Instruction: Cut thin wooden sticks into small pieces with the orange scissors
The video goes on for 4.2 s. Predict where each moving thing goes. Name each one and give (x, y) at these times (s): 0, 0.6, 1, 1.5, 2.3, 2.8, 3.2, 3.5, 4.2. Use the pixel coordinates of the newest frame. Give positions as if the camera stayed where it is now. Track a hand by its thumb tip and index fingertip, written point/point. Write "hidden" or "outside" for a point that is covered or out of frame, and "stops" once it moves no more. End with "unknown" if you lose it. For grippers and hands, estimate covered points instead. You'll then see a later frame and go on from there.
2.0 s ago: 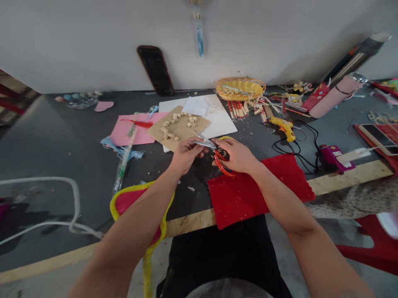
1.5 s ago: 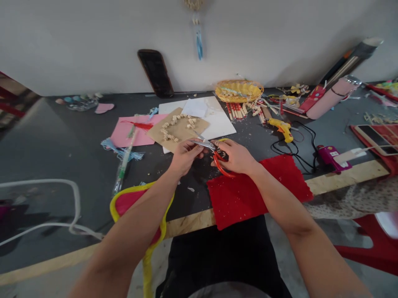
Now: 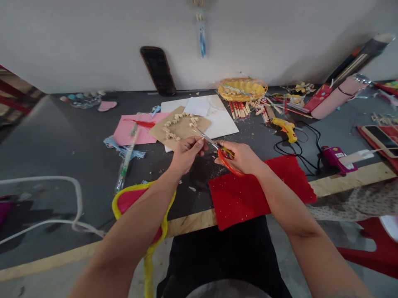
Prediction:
thin wooden stick: (203, 139) (202, 139) (202, 143) (203, 143) (203, 142) (203, 144) stops

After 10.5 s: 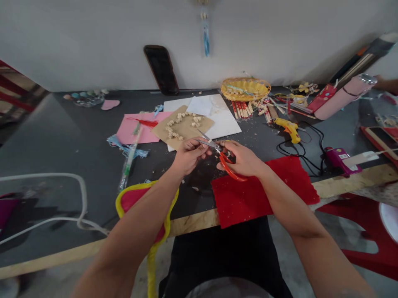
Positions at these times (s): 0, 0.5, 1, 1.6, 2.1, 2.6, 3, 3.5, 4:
thin wooden stick: (208, 145) (202, 137) (201, 137) (203, 140) (204, 141) (204, 141) (203, 140) (204, 145) (203, 144)
left hand: (212, 146)/(210, 146) (205, 137)/(202, 141) (204, 138)/(203, 141) (206, 141)/(204, 144) (207, 141)/(205, 144) (207, 143)/(205, 147) (205, 139)/(205, 144) (208, 143)/(206, 147) (207, 143)/(207, 145)
right hand: (218, 167)/(217, 146) (219, 163)/(218, 145) (218, 164)/(217, 157) (219, 162)/(217, 148) (219, 163)/(217, 147) (219, 161)/(217, 155) (218, 163)/(215, 148) (216, 166)/(216, 143) (215, 165)/(216, 142)

